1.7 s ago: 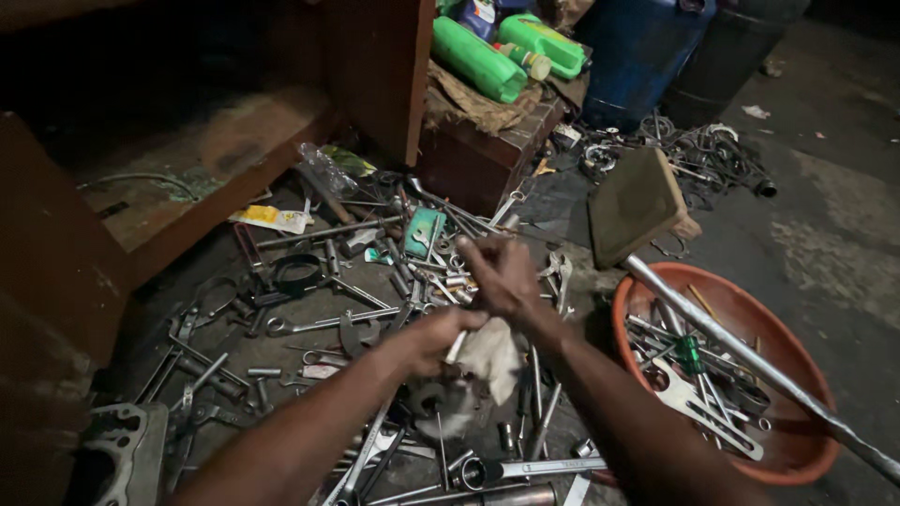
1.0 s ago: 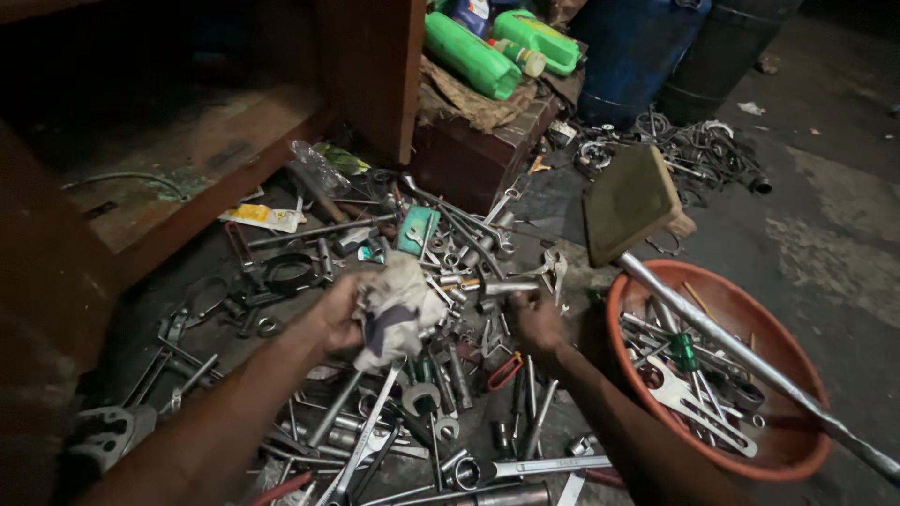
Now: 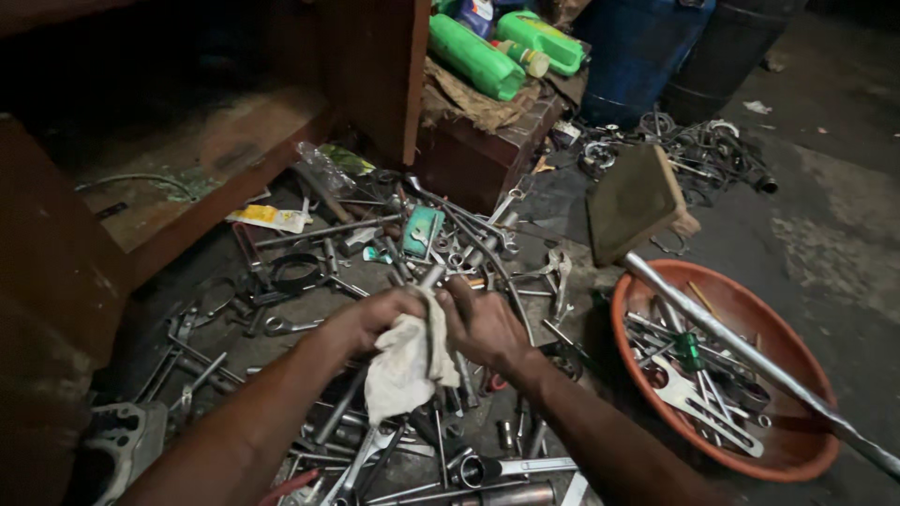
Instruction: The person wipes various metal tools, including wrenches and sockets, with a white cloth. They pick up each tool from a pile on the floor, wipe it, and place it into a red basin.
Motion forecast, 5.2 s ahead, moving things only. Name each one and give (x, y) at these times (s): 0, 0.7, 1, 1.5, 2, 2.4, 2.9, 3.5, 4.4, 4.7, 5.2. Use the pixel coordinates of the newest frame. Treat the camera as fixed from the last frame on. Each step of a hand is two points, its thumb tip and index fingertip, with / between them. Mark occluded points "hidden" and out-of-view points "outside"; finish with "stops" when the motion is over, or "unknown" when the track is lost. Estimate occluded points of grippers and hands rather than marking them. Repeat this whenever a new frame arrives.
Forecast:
white cloth: (408, 363) (418, 359) (369, 338) (454, 281) (426, 325) (436, 359) (462, 272) (444, 332) (350, 263) (381, 284) (389, 297)
T-handle socket wrench: (429, 281) (440, 288) (465, 290) (421, 327) (428, 342) (446, 383) (488, 298) (482, 303) (644, 338) (703, 388) (703, 388)
left hand: (437, 321)/(441, 326) (446, 324)/(457, 331) (376, 307)/(394, 322) (447, 271)/(457, 300) (443, 293)/(441, 304) (437, 345)/(434, 351) (455, 261)/(468, 270) (454, 303)/(474, 310) (319, 235)/(355, 241) (377, 246)/(390, 258) (389, 273)/(389, 269)
right hand: (442, 298)/(447, 294) (453, 305)/(457, 301) (477, 293)/(478, 290) (445, 336)/(447, 335) (445, 332)/(456, 319) (478, 365)/(475, 347) (468, 308)/(470, 314) (463, 328)/(477, 316) (601, 307)/(604, 318) (548, 328)/(559, 330) (494, 310)/(513, 303)

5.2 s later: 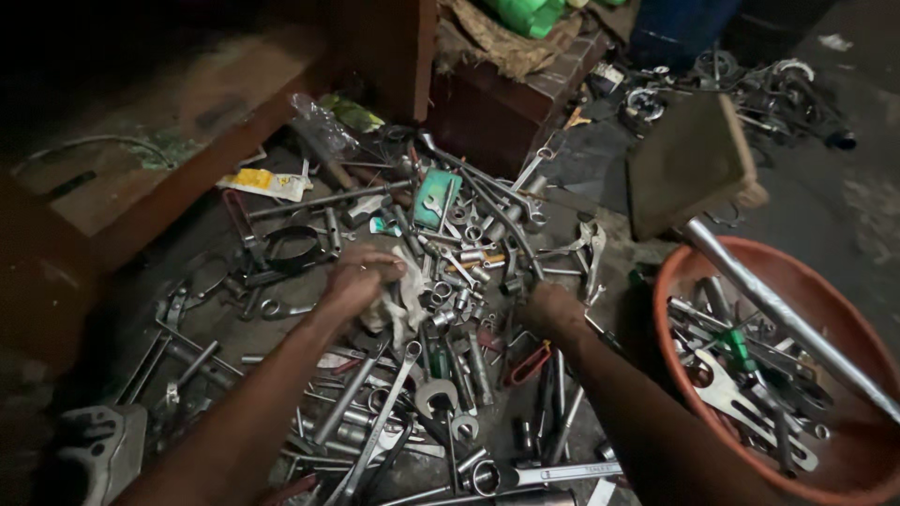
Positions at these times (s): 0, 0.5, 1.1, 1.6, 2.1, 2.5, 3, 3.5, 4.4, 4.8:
white cloth: (398, 295) (392, 272) (463, 294) (456, 295) (460, 287) (427, 282) (394, 309) (335, 277) (339, 340) (414, 387)
dark curved metal tool: (515, 281) (509, 283) (473, 300) hidden hidden hidden (415, 328) (341, 234) (454, 316) (450, 307)
left hand: (398, 268)/(398, 262) (358, 237)/(376, 241) (449, 253)/(445, 255) (455, 264)/(481, 275) (459, 257)/(476, 260) (416, 247)/(429, 253) (424, 274)/(402, 274) (341, 234)/(361, 255) (364, 289)/(356, 267) (451, 331)/(444, 340)
right hand: (515, 308)/(537, 299) (499, 294)/(515, 302) (454, 287)/(447, 289) (455, 333)/(459, 310) (460, 329)/(465, 312) (421, 335)/(421, 303) (410, 344)/(419, 346) (480, 349)/(482, 321) (534, 322)/(503, 278) (453, 319)/(447, 301)

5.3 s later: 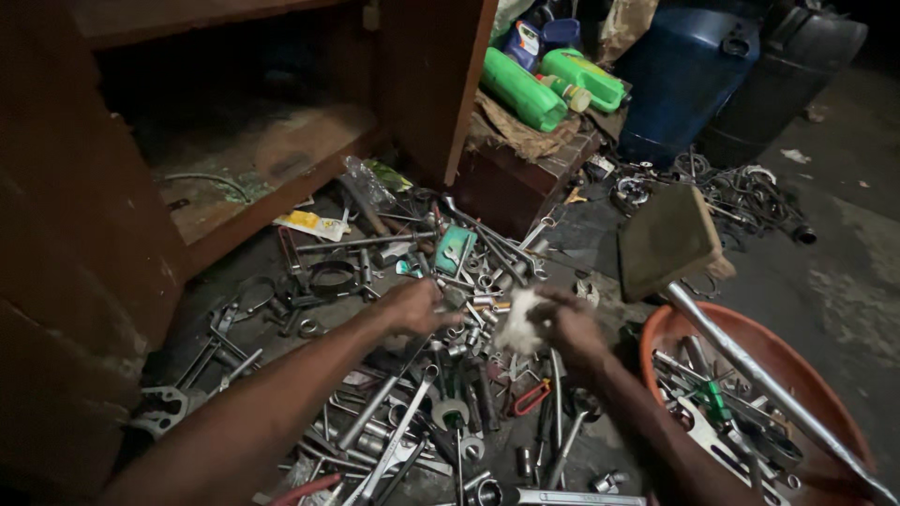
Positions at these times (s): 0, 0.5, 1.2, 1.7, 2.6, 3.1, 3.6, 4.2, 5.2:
white cloth: (520, 323) (486, 315) (500, 349) (488, 318) (527, 343) (588, 389) (551, 387) (474, 356) (517, 335)
dark curved metal tool: (447, 309) (471, 332) (481, 332) (489, 332) (542, 316) hidden hidden hidden hidden
tubular steel socket: (487, 403) (487, 403) (487, 403) (487, 403) (487, 403) (487, 403) (487, 403) (475, 337) (506, 313)
left hand: (456, 323)/(444, 318) (476, 335)/(472, 337) (479, 335)/(478, 333) (478, 360)/(475, 358) (526, 333)/(528, 313) (434, 309)/(430, 306) (448, 336)/(443, 332) (472, 332)/(468, 330) (514, 324)/(519, 341)
right hand: (528, 316)/(519, 294) (491, 308)/(492, 292) (510, 311)/(507, 311) (506, 317)/(497, 309) (563, 302)/(541, 307) (587, 343)/(575, 339) (540, 364)/(541, 357) (473, 375)/(491, 355) (530, 297)/(531, 284)

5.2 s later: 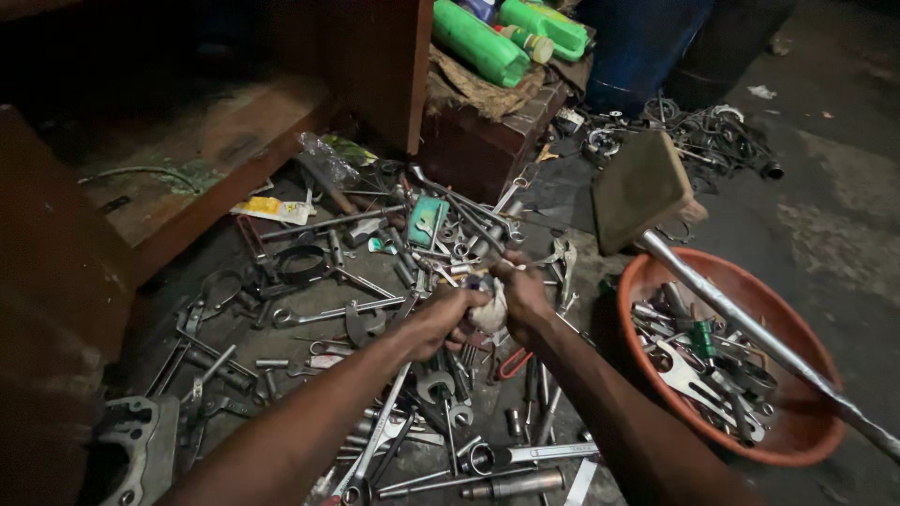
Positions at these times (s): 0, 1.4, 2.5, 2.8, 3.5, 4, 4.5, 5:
white cloth: (488, 308) (491, 314) (446, 293) (471, 290) (519, 331) (436, 305) (479, 313) (494, 348)
tubular steel socket: (472, 287) (483, 285) (456, 282) (464, 280) (481, 277) (435, 291) (442, 276) (416, 279)
left hand: (482, 297)/(490, 314) (473, 315)/(474, 309) (456, 320)/(438, 310) (468, 315)/(449, 278) (455, 309)/(474, 262) (437, 324)/(427, 318) (416, 285)/(415, 286) (393, 306)/(401, 287)
right hand: (498, 267)/(498, 254) (478, 295)/(472, 294) (463, 278)/(463, 270) (480, 264)/(485, 257) (491, 273)/(506, 276) (451, 279)/(447, 279) (470, 301)/(466, 295) (481, 297)/(470, 298)

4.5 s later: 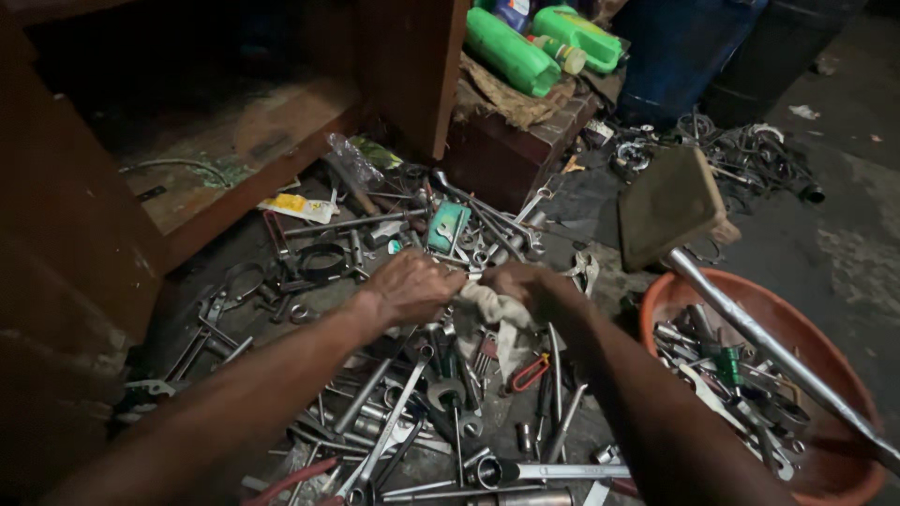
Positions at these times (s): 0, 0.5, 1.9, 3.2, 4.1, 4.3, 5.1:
white cloth: (499, 316) (513, 352) (505, 290) (496, 293) (540, 277) (538, 288) (552, 275)
tubular steel socket: (464, 277) (439, 277) (783, 429) stops
long-handled steel holder wrench with hinged jaw: (387, 364) (387, 364) (398, 301) (485, 321) (489, 301) (474, 299) (478, 311)
left hand: (438, 284)/(437, 285) (414, 303)/(424, 285) (404, 319)/(390, 317) (453, 347)/(455, 336) (442, 334)/(437, 321) (432, 332)/(434, 316) (469, 324)/(461, 322)
right hand: (490, 304)/(486, 297) (503, 300)/(491, 300) (504, 279)/(504, 269) (497, 289)/(495, 276) (530, 268)/(538, 264) (540, 261)/(537, 256) (556, 260)/(562, 258)

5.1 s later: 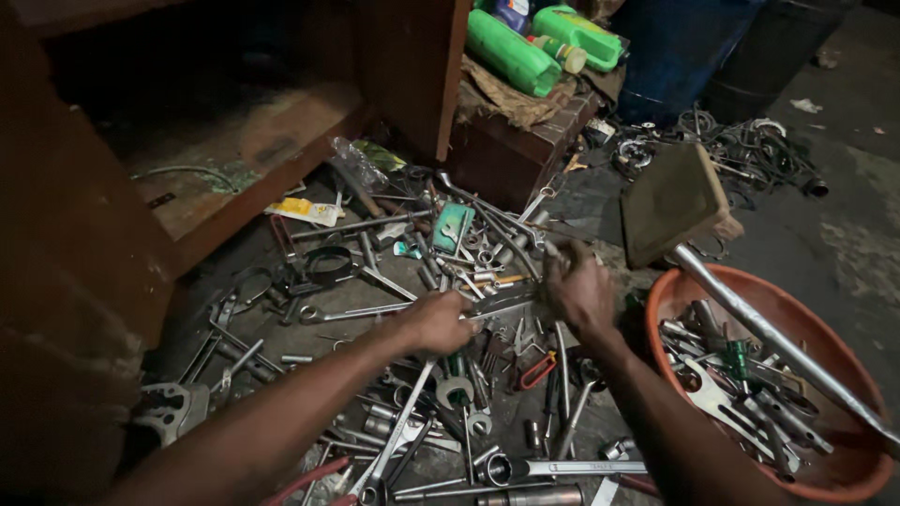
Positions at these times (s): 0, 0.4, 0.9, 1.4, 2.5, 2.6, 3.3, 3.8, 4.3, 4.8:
white cloth: (555, 274) (548, 261) (528, 263) (448, 297) (488, 280) (464, 299) (504, 286) (510, 285) (503, 258) (504, 306)
long-handled steel holder wrench with hinged jaw: (478, 309) (481, 307) (435, 288) (441, 304) (452, 295) (454, 296) (451, 311) (447, 308) (455, 312) (432, 308)
left hand: (474, 325)/(466, 324) (472, 300)/(472, 332) (418, 290)/(451, 310) (444, 305)/(455, 323) (448, 289)/(461, 301) (452, 292)/(461, 309) (441, 309)/(453, 330) (431, 307)/(457, 323) (437, 316)/(471, 338) (421, 310)/(448, 319)
right hand: (558, 259)/(564, 257) (549, 245)/(547, 247) (532, 256)/(530, 244) (444, 300)/(437, 292) (485, 295)/(483, 274) (460, 302)/(458, 289) (518, 298)/(486, 294) (519, 297)/(495, 278) (495, 275)/(487, 248) (496, 293)/(493, 276)

